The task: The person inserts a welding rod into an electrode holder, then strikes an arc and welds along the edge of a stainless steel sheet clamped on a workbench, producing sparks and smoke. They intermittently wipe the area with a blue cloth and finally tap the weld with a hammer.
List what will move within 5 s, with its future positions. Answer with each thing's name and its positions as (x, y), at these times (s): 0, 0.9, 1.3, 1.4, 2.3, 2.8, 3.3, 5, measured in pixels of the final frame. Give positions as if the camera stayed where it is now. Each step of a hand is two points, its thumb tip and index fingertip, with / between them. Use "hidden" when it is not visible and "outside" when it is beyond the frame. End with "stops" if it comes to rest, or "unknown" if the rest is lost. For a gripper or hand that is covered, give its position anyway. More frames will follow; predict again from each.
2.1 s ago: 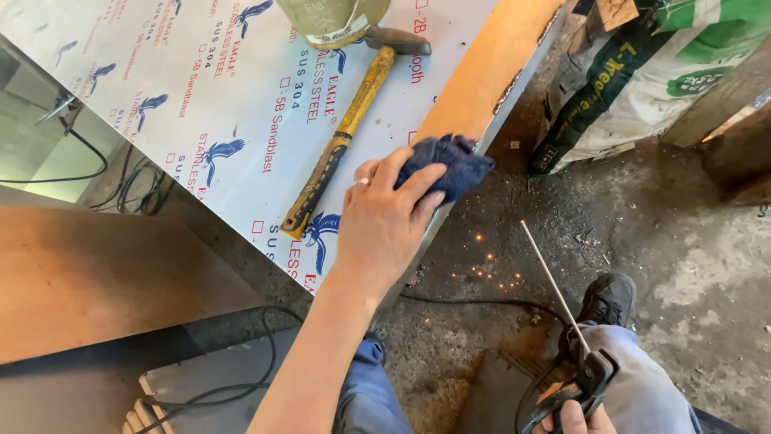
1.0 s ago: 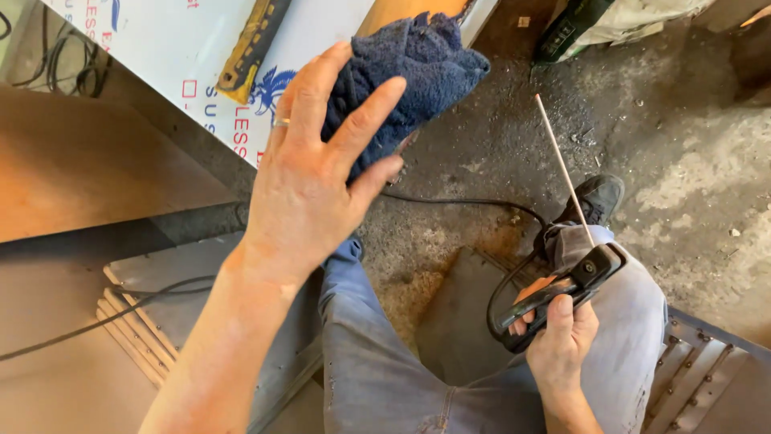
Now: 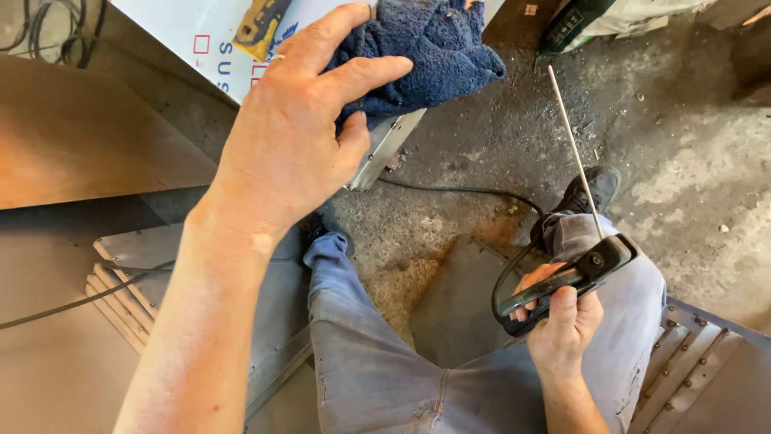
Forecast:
blue cloth: (416, 58) (416, 33) (420, 16) stops
yellow-handled hammer: (261, 24) (261, 24) (261, 24) (261, 24) (376, 73) (363, 68) outside hidden
electrode holder with welding rod: (584, 271) (586, 271) (578, 266) (574, 266) (574, 266) (564, 265) (568, 268) (578, 329)
left hand: (350, 115)/(394, 71) (438, 82)/(421, 35) (410, 65)/(384, 9) (360, 15)/outside (301, 200)/(298, 127) (264, 156)/(298, 97) (324, 41)/outside unknown
right hand: (569, 293)/(541, 282) (572, 293)/(543, 279) (568, 289)/(538, 281) (566, 287)/(536, 281) (562, 284)/(536, 280) (553, 281)/(535, 265) (557, 286)/(538, 269) (545, 360)/(538, 307)

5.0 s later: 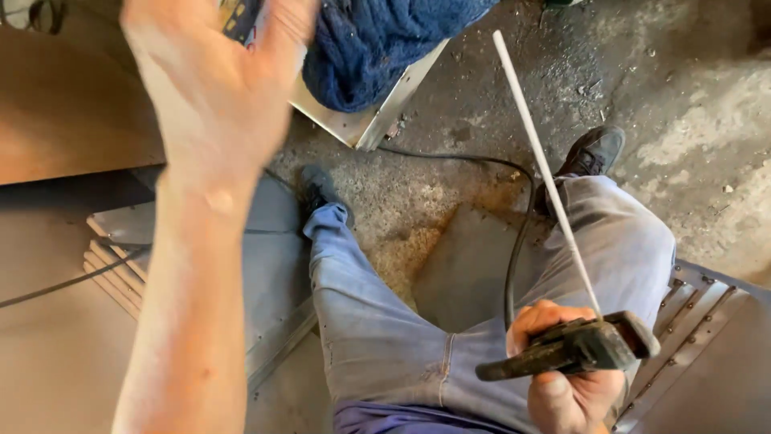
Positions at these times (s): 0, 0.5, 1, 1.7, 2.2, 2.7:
blue cloth: (379, 42) (393, 29) (398, 35) (385, 23) stops
electrode holder with welding rod: (584, 346) (574, 327) (554, 338) (494, 337) (495, 335) (497, 356)
right hand: (549, 380)/(542, 319) (546, 361)/(531, 312) (527, 372)/(521, 319) (482, 346)/(502, 303) (478, 351)/(496, 308) (477, 374)/(492, 328)

